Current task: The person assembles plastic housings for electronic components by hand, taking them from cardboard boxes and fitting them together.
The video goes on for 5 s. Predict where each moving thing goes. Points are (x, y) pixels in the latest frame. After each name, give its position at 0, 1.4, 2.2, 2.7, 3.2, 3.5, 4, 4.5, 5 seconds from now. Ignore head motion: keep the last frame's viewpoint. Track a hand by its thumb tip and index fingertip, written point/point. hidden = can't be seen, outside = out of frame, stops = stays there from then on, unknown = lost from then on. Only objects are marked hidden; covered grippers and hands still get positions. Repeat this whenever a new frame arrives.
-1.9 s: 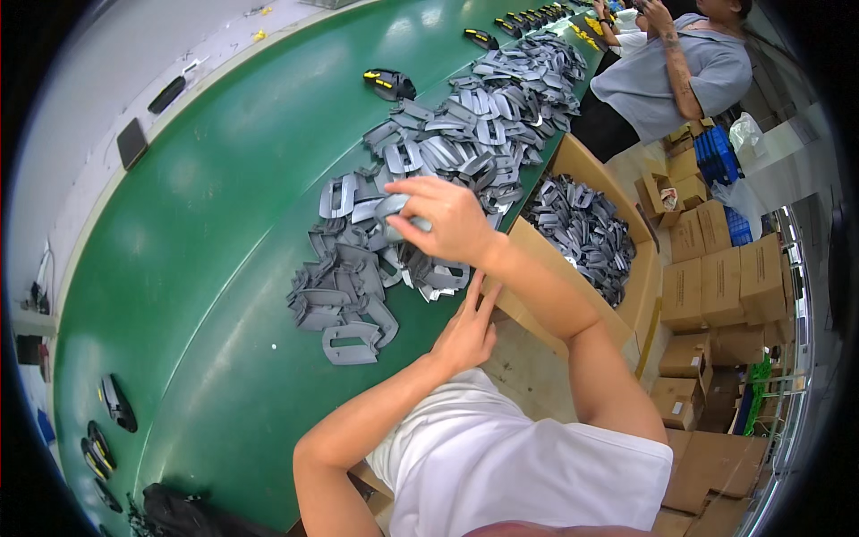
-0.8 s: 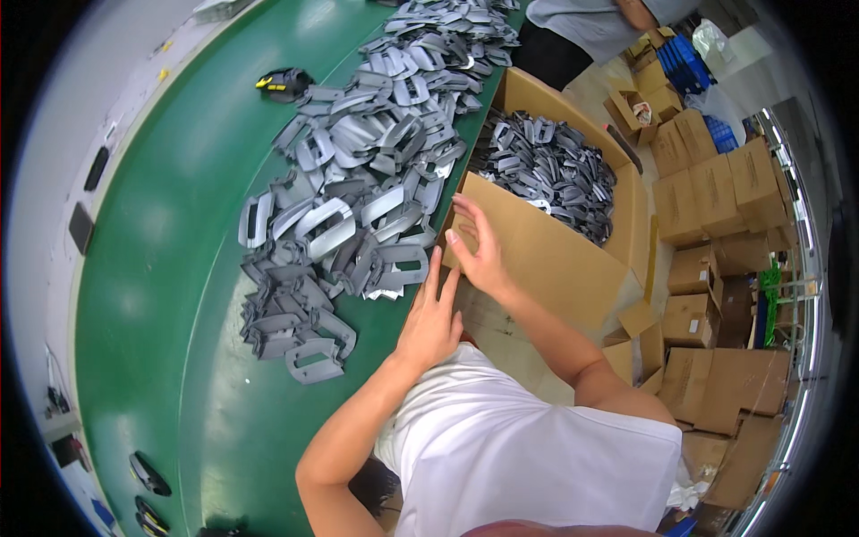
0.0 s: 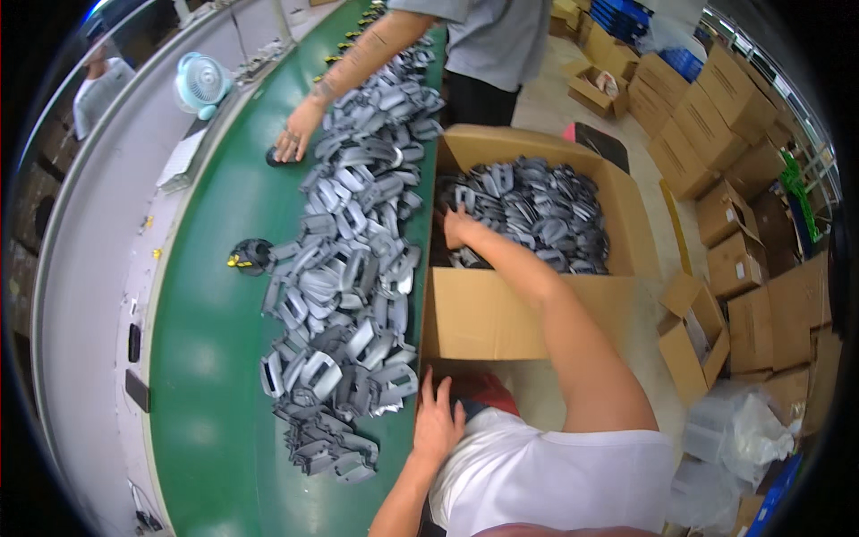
bunch of grey plastic covers: hidden hidden hidden (423, 193) (269, 379) (311, 504) (325, 507) (331, 513) (331, 513)
left hand: (459, 404)/(448, 378) (464, 411)/(452, 390) (453, 413)/(441, 394) (454, 412)/(443, 395) (463, 391)/(452, 374) (467, 391)/(456, 370) (467, 392)/(459, 371) (461, 400)/(454, 386) (460, 407)/(457, 391)
right hand: (451, 240)/(440, 211) (443, 234)/(437, 216) (425, 237)/(415, 218) (432, 195)/(414, 170) (282, 404)/(224, 377) (327, 510)/(290, 524) (326, 516)/(284, 506) (311, 519)/(283, 506) (286, 509)/(280, 496)

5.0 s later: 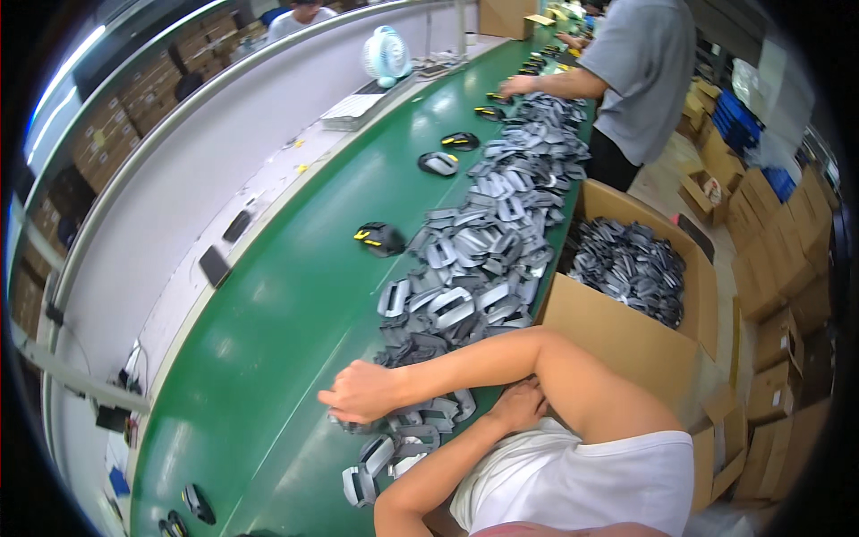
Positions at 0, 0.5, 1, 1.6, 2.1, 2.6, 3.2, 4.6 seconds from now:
grey slotted plastic cover: (345, 416) (347, 427) (311, 384) (262, 405) (284, 341) (291, 376) (324, 346) (284, 365)
left hand: (549, 403)/(552, 389) (539, 415)/(545, 404) (527, 442)/(524, 423) (467, 533)/(467, 519) (246, 375)/(272, 346) (266, 361)/(265, 339) (290, 327)/(297, 335) (258, 363)/(290, 371)
right hand: (342, 413)/(347, 397) (340, 422)/(334, 407) (315, 404)/(297, 383) (274, 419)/(258, 396) (305, 334)/(284, 322) (327, 358)/(289, 374) (293, 314)/(310, 330) (277, 342)/(299, 357)

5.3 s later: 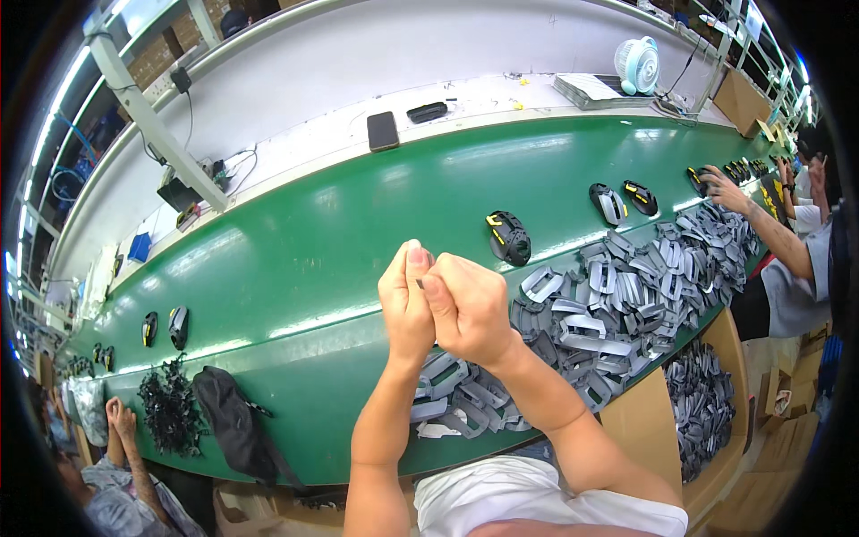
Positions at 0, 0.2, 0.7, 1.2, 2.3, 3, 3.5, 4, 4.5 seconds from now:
left hand: (416, 244)/(430, 273) (409, 255)/(429, 281) (413, 257)/(422, 274) (412, 258)/(422, 276) (409, 267)/(420, 287) (411, 266)/(421, 285) (412, 260)/(414, 281) (412, 257)/(414, 279) (410, 252)/(419, 279)
right hand: (435, 266)/(442, 281) (448, 251)/(453, 278) (443, 256)/(451, 281) (446, 254)/(452, 277) (437, 263)/(444, 284) (437, 258)/(445, 278) (442, 255)/(452, 279) stops

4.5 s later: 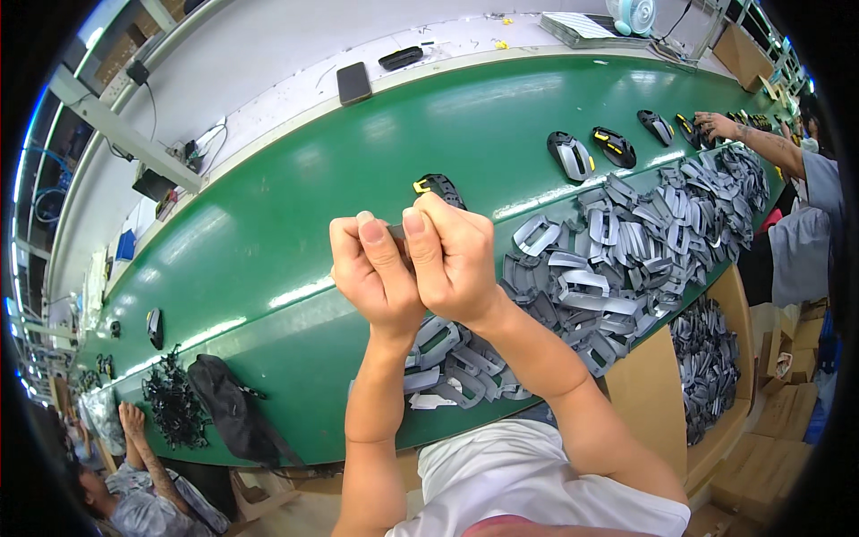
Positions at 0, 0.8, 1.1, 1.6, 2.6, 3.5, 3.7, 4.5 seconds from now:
grey slotted plastic cover: (397, 240) (397, 243) (403, 238) (413, 231) (415, 242) (413, 239) stops
left hand: (371, 216)/(388, 245) (368, 224)/(386, 249) (373, 216)/(390, 241) (377, 216)/(401, 227) (397, 230)/(406, 239) (393, 225)/(401, 234) (383, 223)/(397, 234) (384, 218)/(402, 229)
right hand: (413, 213)/(423, 236) (412, 218)/(422, 241) (417, 212)/(426, 235) (423, 207)/(428, 227) (431, 218)/(438, 236) (420, 208)/(425, 225) stops

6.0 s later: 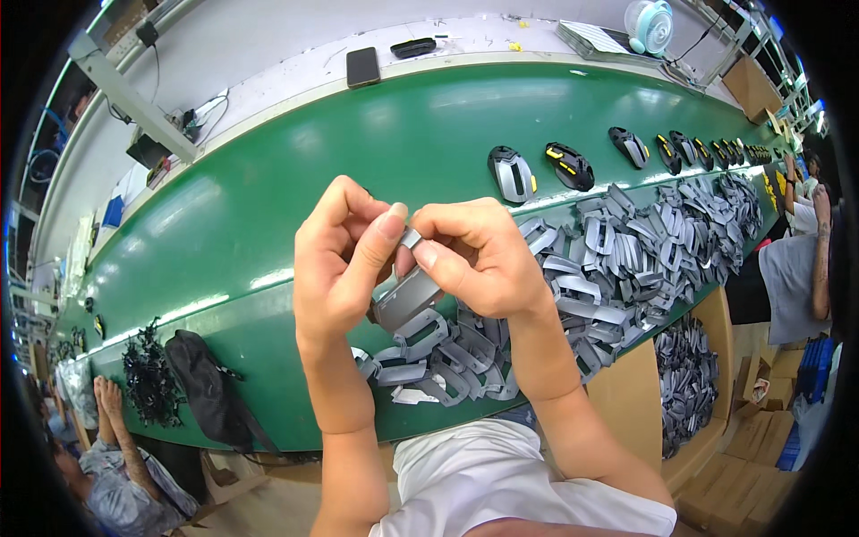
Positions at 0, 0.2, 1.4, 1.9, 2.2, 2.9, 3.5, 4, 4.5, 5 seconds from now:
grey slotted plastic cover: (407, 285) (412, 282) (403, 285) (403, 279) (400, 285) (406, 272) (400, 261) (414, 247) (441, 234) (484, 182)
left hand: (401, 212)/(391, 226) (405, 208)/(394, 220) (402, 203)/(392, 222) (402, 199)/(391, 215) (401, 204)/(389, 218) (409, 195)/(397, 210) (397, 179)/(391, 195) (388, 177)/(384, 193) (424, 183)/(412, 189) (327, 194)/(279, 194)
right hand: (434, 252)/(419, 262) (439, 250)/(422, 260) (431, 250)/(416, 265) (431, 239)/(423, 242) (426, 247)/(419, 257) (430, 234)/(430, 242) (434, 218)/(427, 215) (441, 221)/(443, 197) (459, 204)/(447, 179) (536, 155)/(520, 147)

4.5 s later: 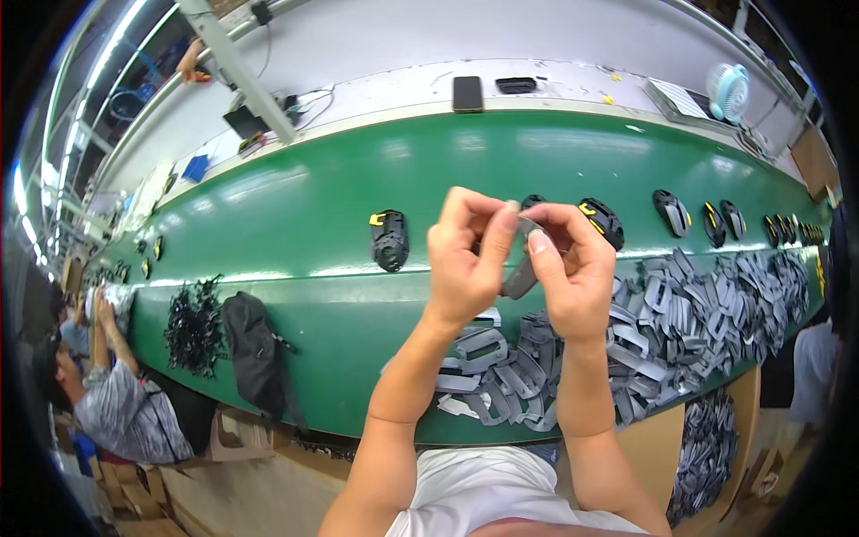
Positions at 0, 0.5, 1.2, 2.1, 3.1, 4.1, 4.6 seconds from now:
grey slotted plastic cover: (519, 258) (563, 219) (515, 226) (465, 234) (415, 230) (404, 230) (448, 234)
black and yellow mouse body: (389, 239) (389, 239) (417, 216) (457, 250) (420, 244) (385, 229) (422, 235)
left hand: (513, 211)/(501, 215) (411, 205)/(364, 195) (453, 222)/(408, 177) (465, 239)/(457, 228) (370, 215)/(382, 201) (360, 217)/(374, 202) (373, 217)/(395, 203)
right hand: (539, 235)/(533, 211) (610, 202)/(597, 193) (540, 226)/(545, 174) (484, 244)/(480, 217) (440, 265)/(443, 232) (469, 270)/(489, 201) (458, 240)/(469, 236)

